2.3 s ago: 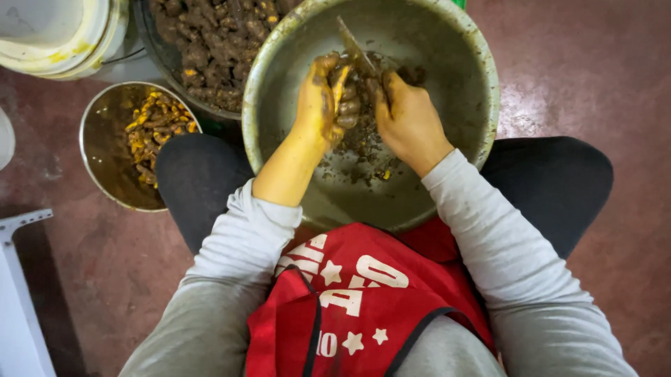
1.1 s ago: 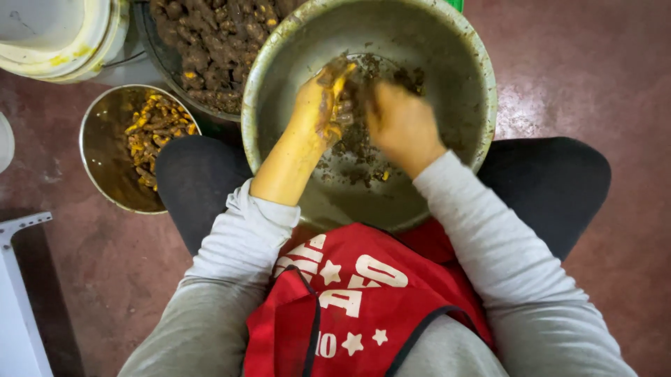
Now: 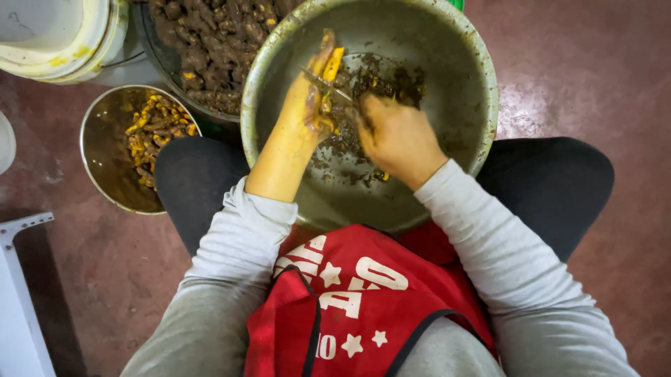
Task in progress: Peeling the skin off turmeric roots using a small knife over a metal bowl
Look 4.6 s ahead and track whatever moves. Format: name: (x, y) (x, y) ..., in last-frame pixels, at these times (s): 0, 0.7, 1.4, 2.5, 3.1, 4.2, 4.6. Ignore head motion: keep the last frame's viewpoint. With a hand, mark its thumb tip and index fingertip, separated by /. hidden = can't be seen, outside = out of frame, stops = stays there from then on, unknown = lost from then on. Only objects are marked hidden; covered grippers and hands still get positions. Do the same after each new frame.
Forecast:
small knife: (333, 90) (335, 96) (342, 74) (348, 95) (329, 102) (379, 51) (392, 48)
slender turmeric root: (331, 71) (329, 70) (336, 75) (327, 76) (327, 73) (357, 82) (363, 64)
left hand: (332, 41)/(342, 44) (321, 30)/(337, 51) (339, 40)/(353, 56) (321, 30)/(340, 51) (318, 44)/(328, 53) (365, 69)/(362, 43) (364, 62)/(368, 61)
right hand: (356, 112)/(372, 117) (356, 117)/(369, 120) (358, 104)/(378, 110) (359, 110)/(378, 116) (350, 124)/(371, 128) (354, 103)/(372, 81) (380, 79)/(390, 76)

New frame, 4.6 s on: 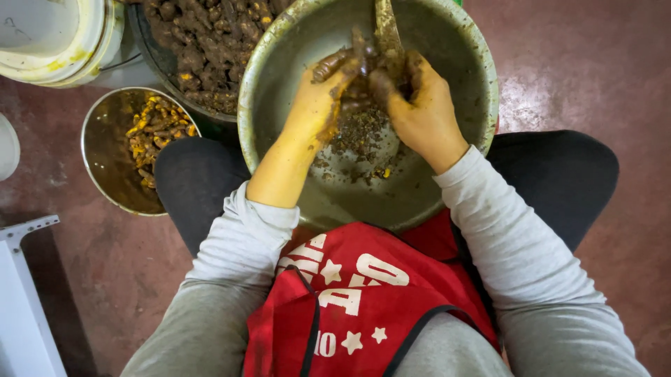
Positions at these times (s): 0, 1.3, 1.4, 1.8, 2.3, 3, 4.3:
small knife: (389, 44) (368, 64) (358, 85) (367, 65) (374, 77) (359, 76) (356, 93)
slender turmeric root: (361, 61) (344, 76) (340, 73) (339, 69) (346, 44) (328, 53) (318, 60)
left hand: (361, 59)/(366, 58) (346, 92)/(352, 91) (343, 90)/(346, 91) (346, 87)/(356, 77) (337, 58)/(342, 55) (326, 35)/(348, 34) (307, 28)/(323, 36)
right hand: (378, 76)/(388, 73) (381, 103)/(394, 103) (377, 113)/(388, 112) (385, 98)/(397, 100) (381, 98)/(395, 98) (371, 102)/(390, 104) (368, 112)/(386, 112)

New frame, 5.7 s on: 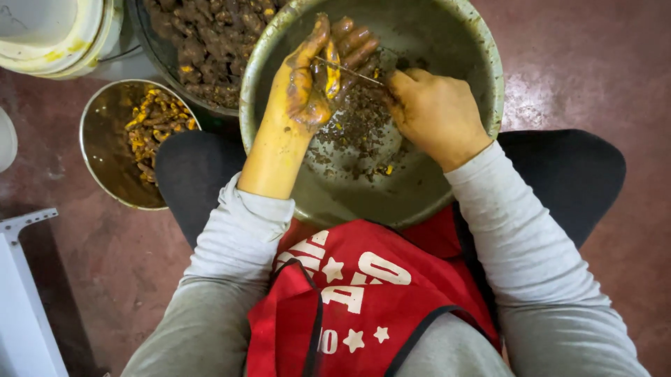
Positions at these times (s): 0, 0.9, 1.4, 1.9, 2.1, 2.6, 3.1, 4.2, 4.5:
small knife: (356, 74) (375, 124) (374, 120) (377, 119) (382, 101) (382, 99) (392, 86) (348, 67) (349, 73)
slender turmeric root: (332, 67) (120, 125) hidden hidden hidden hidden hidden hidden hidden
thick knobby turmeric root: hidden hidden hidden (188, 33) (188, 50) (320, 98) (323, 85) (334, 70) (340, 68)
left hand: (324, 29)/(349, 25) (84, 97)/(105, 93) (196, 55)/(174, 35) (191, 28)/(171, 19) (171, 3)/(170, 2) (321, 94)/(327, 79) (338, 104)/(339, 79) (303, 19)/(348, 28) (319, 27)/(359, 37)
right hand: (381, 102)/(399, 97) (393, 148)/(410, 128) (389, 147)/(405, 125) (389, 146)/(406, 121) (395, 130)/(411, 116) (398, 132)/(409, 105) (414, 112)/(423, 101) (374, 99)/(378, 98) (367, 102)/(373, 108)

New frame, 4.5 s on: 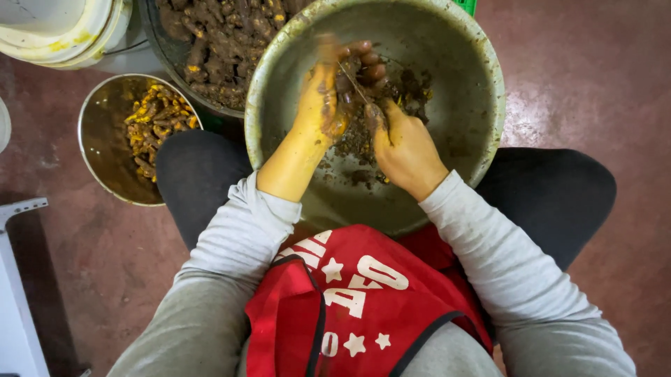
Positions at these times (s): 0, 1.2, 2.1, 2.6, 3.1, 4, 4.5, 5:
small knife: (355, 85) (361, 81) (379, 67) (367, 68) (387, 59) (364, 68) stops
thick knobby turmeric root: (347, 80) (352, 79) (349, 70) (349, 77) (360, 80) (360, 88) (357, 83) (362, 87)
left hand: (329, 39)/(367, 50) (334, 44)/(361, 37) (330, 37)/(364, 31) (327, 39)/(369, 58) (351, 68)/(350, 45) (349, 51)/(366, 63) (333, 41)/(363, 60) (342, 51)/(363, 69)
right hand: (371, 114)/(376, 120) (371, 104)/(385, 101) (394, 91)/(388, 106) (372, 99)/(380, 109) (359, 102)/(364, 93) (363, 98)/(358, 108) (364, 98)/(372, 116) (357, 105)/(353, 103)

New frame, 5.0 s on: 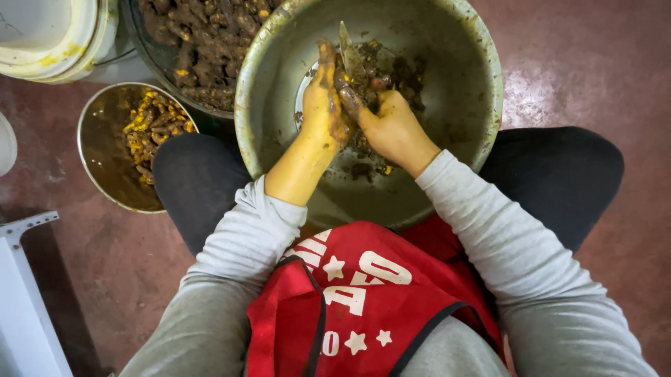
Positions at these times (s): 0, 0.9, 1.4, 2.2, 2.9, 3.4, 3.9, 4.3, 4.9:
small knife: (352, 59) (350, 75) (351, 65) (332, 82) (344, 68) (331, 82) (341, 67) (354, 59) (339, 71)
thick knobby turmeric root: (350, 78) (348, 79) (340, 73) (342, 63) (349, 66) stops
left hand: (326, 41)/(350, 59) (342, 54)/(343, 69) (315, 34)/(336, 41) (320, 37)/(339, 59) (336, 45)/(360, 64) (333, 41)/(352, 57) (330, 49)/(351, 55) (334, 44)/(346, 41) (340, 44)/(370, 52)
right hand: (347, 97)/(343, 95) (346, 103)/(354, 120) (345, 99)/(355, 110) (346, 101)/(369, 37) (361, 92)/(365, 32) (350, 103)/(355, 46) (356, 92)/(352, 58) (365, 75)/(356, 75) (355, 96)/(353, 54)

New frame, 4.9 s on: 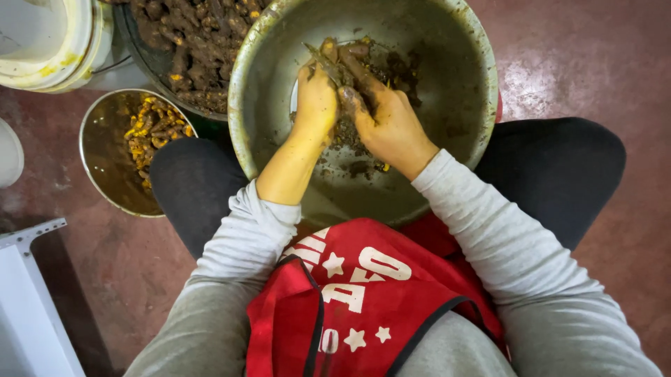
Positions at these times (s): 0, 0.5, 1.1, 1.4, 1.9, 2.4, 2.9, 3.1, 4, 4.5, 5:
small knife: (331, 70) (354, 35) (328, 78) (329, 78) (333, 73) (345, 49) (319, 86) (321, 79) (329, 61) (367, 63) (330, 70)
thick knobby turmeric root: (340, 67) (348, 78) (341, 67) (343, 70) (345, 67) (350, 82) (332, 67) (338, 65) (340, 70) (329, 62) (334, 65)
left hand: (331, 43)/(363, 49) (333, 42)/(348, 62) (323, 34)/(342, 59) (327, 39)/(344, 64) (325, 44)/(328, 56) (332, 51)/(333, 57) (313, 33)/(325, 51) (327, 36)/(330, 29) (319, 55)/(336, 58) (314, 27)/(332, 47) (317, 43)/(321, 47)
right hand: (348, 95)/(344, 52) (365, 65)/(350, 82) (350, 100)/(358, 41) (350, 102)/(356, 46) (354, 87)/(365, 37) (363, 80)/(358, 65) (338, 102)/(354, 38) (340, 100)/(351, 46) (345, 87)/(344, 56) (367, 75)/(363, 52) (349, 93)/(352, 51)

